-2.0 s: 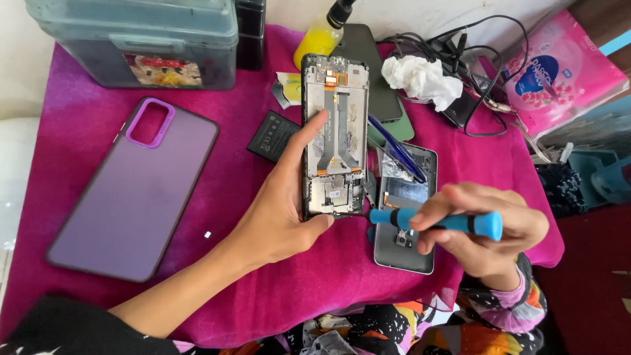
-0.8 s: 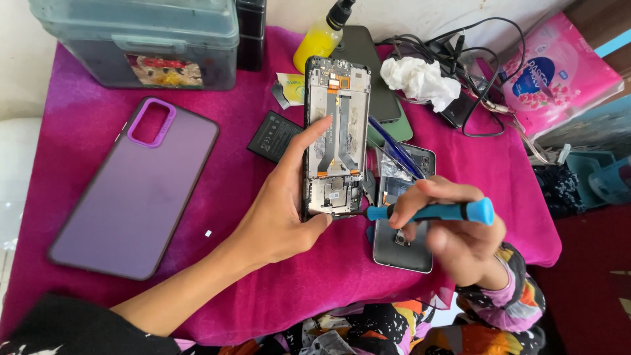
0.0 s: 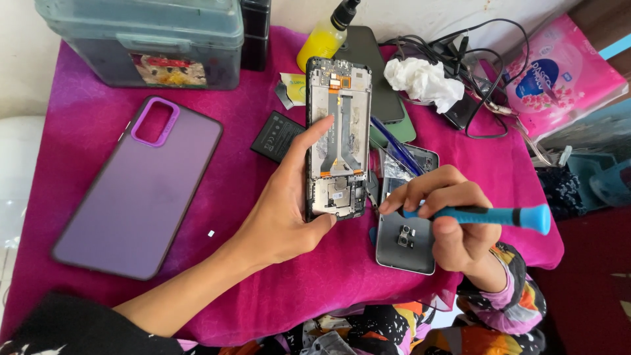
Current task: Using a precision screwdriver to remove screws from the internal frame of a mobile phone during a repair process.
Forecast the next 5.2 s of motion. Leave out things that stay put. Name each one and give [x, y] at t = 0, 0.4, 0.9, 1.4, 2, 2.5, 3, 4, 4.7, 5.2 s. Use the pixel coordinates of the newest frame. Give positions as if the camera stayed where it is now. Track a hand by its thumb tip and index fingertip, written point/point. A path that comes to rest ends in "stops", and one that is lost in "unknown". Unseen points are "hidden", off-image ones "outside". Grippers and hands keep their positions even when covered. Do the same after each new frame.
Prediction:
opened phone with exposed internal frame: [338, 138] [337, 140] [332, 142] [334, 147] [336, 151] [336, 147] [340, 152] [342, 161] [340, 158] [344, 164]
blue precision screwdriver: [463, 215] [375, 231] [357, 220] [353, 234] [366, 234] [361, 236] [349, 243] [366, 252] [367, 243] [357, 261]
left hand: [332, 216]/[333, 118] [334, 217]/[331, 119] [336, 220]/[330, 122] [334, 222]/[331, 123] [332, 226]/[333, 125] [326, 225]/[332, 126] [329, 227]/[334, 132] [330, 239]/[340, 137] [330, 235]/[337, 133] [329, 240]/[345, 142]
right hand: [448, 218]/[426, 209] [348, 230]/[347, 213] [362, 219]/[343, 218] [347, 212]/[340, 212] [359, 229]/[349, 217] [344, 234]/[345, 217] [338, 227]/[344, 225] [350, 249]/[342, 237] [343, 244]/[348, 228] [335, 256]/[354, 251]

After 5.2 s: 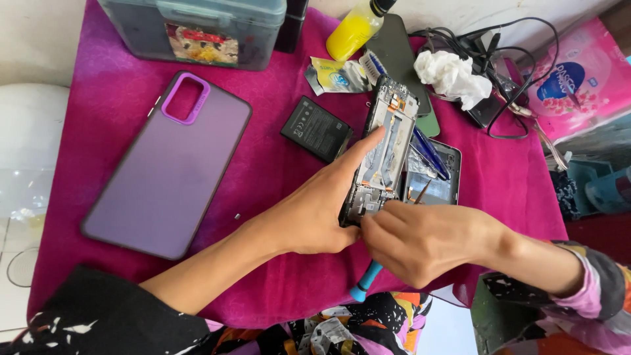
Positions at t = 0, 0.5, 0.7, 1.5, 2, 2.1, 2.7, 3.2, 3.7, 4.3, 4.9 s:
opened phone with exposed internal frame: [381, 152] [381, 154] [378, 145] [380, 146] [383, 146] [387, 146] [399, 143] [398, 145] [393, 144] [391, 149] [390, 150]
blue precision screwdriver: [386, 249] [433, 237] [452, 203] [439, 206] [531, 168] [546, 164] [464, 205] [459, 219] [447, 240] [447, 235] [456, 220]
left hand: [358, 227]/[383, 129] [367, 228]/[382, 122] [366, 221]/[374, 118] [368, 222]/[377, 119] [368, 225]/[381, 119] [367, 223]/[384, 119] [367, 218]/[398, 122] stops
right hand: [365, 244]/[382, 240] [415, 238]/[416, 230] [428, 218]/[434, 207] [419, 223]/[425, 213] [539, 178]/[474, 182] [558, 176]/[497, 173] [406, 214]/[429, 196] [399, 224]/[422, 208] [408, 234]/[397, 223] [431, 252]/[388, 191] [457, 277]/[465, 229]

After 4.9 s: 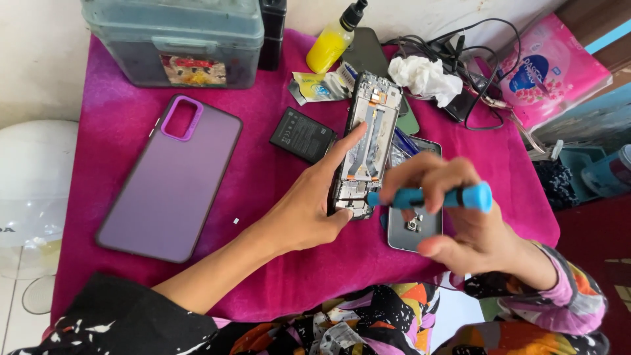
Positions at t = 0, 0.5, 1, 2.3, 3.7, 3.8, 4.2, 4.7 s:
opened phone with exposed internal frame: [366, 146] [364, 144] [358, 132] [327, 110] stops
blue precision screwdriver: [421, 198] [420, 210] [419, 209] [398, 223] [396, 218] stops
left hand: [344, 212]/[366, 122] [345, 211]/[366, 120] [342, 205]/[350, 121] [321, 188]/[327, 121] [325, 192]/[328, 126] [327, 192]/[328, 124] [326, 191]/[326, 124] [324, 190]/[322, 122]
right hand: [425, 247]/[431, 206] [438, 223]/[443, 216] [428, 227]/[410, 193] [433, 238]/[414, 226] [420, 216]/[402, 210] [382, 239]/[402, 174] [382, 231]/[394, 175] [394, 225]/[393, 192]

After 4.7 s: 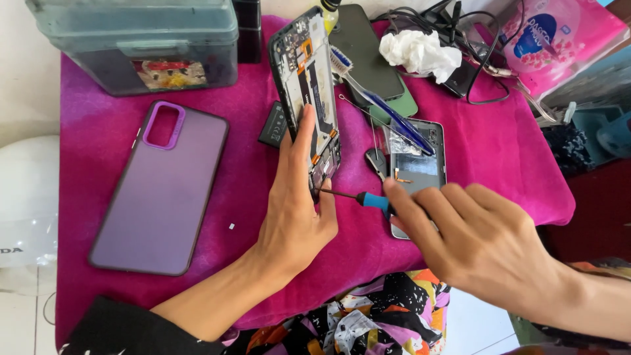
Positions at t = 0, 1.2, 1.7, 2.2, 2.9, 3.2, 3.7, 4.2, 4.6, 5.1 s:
opened phone with exposed internal frame: [310, 102] [308, 102] [300, 104] [302, 106] [310, 113] [308, 114] [315, 116] [318, 117] stops
blue precision screwdriver: [394, 205] [408, 209] [489, 195] [475, 171] [487, 158] [487, 160] [506, 165] [492, 176] stops
left hand: [320, 185]/[308, 115] [322, 183]/[305, 114] [321, 180]/[295, 106] [335, 179]/[295, 102] [342, 185]/[298, 104] [340, 184]/[300, 104] [344, 186]/[305, 105] [345, 188]/[309, 106] [345, 188]/[313, 108] [344, 189]/[316, 111]
right hand: [394, 217]/[391, 183] [397, 223]/[403, 191] [482, 205]/[481, 188] [446, 184]/[427, 169] [406, 190]/[411, 187] [400, 193]/[407, 187] [423, 195]/[410, 180] [433, 187]/[412, 177] [416, 185]/[412, 178] [404, 191]/[433, 195]

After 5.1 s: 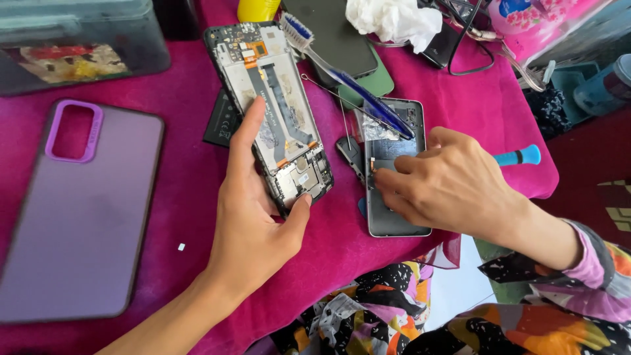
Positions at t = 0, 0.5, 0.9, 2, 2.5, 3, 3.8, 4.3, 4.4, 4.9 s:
opened phone with exposed internal frame: [271, 115] [271, 115] [294, 120] [224, 78] [205, 73] [198, 72] [195, 70] [204, 69] [201, 71] [183, 82]
blue precision screwdriver: [473, 164] [496, 169] [463, 200] [371, 129] [373, 141] [371, 144] [369, 144] [369, 143] [367, 147] [361, 173]
left hand: [308, 194]/[262, 104] [305, 194]/[261, 102] [325, 201]/[232, 80] [280, 145]/[213, 77] [266, 132]/[207, 80] [267, 130]/[207, 82] [267, 129]/[207, 83] [266, 129]/[210, 78] [264, 132]/[207, 85] [254, 151]/[195, 102]
right hand: [379, 183]/[411, 186] [423, 166]/[397, 167] [445, 170]/[407, 175] [368, 145]/[348, 110] [364, 157]/[356, 127] [366, 159]/[354, 133] [365, 160]/[355, 134] [357, 162]/[364, 109] [360, 156]/[369, 109] [377, 169]/[351, 158]

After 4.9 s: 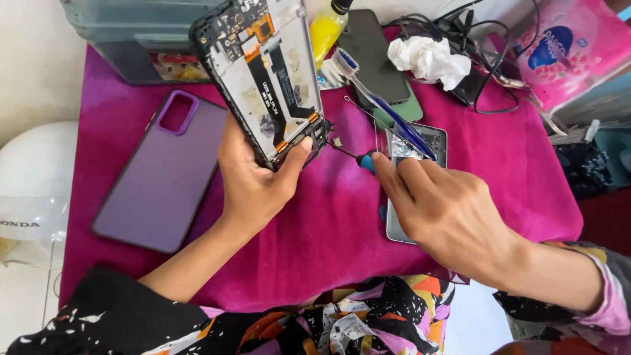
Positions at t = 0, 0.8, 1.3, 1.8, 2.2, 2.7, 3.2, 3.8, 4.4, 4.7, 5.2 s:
opened phone with exposed internal frame: [266, 81] [280, 88] [279, 89] [277, 91] [290, 95] [279, 94] [281, 98] [303, 110] [295, 103] stops
blue precision screwdriver: [386, 171] [392, 157] [393, 165] [387, 176] [398, 172] [391, 181] [396, 180] [404, 189] [391, 189] [389, 193] [401, 183]
left hand: [305, 138]/[270, 96] [308, 139]/[272, 95] [310, 145]/[280, 106] [309, 148]/[278, 107] [318, 151]/[294, 114] [314, 149]/[280, 105] [318, 155]/[285, 110] [327, 167]/[309, 135] [316, 159]/[295, 124] [314, 158]/[294, 121] [321, 161]/[298, 118]
right hand: [400, 170]/[379, 156] [418, 158]/[401, 127] [389, 174]/[409, 152] [393, 177]/[379, 167] [397, 186]/[419, 184] [408, 181]/[384, 168] [402, 174]/[415, 200] [401, 204]/[411, 205] [423, 189]/[376, 173] [392, 179]/[361, 177] [439, 176]/[389, 166]

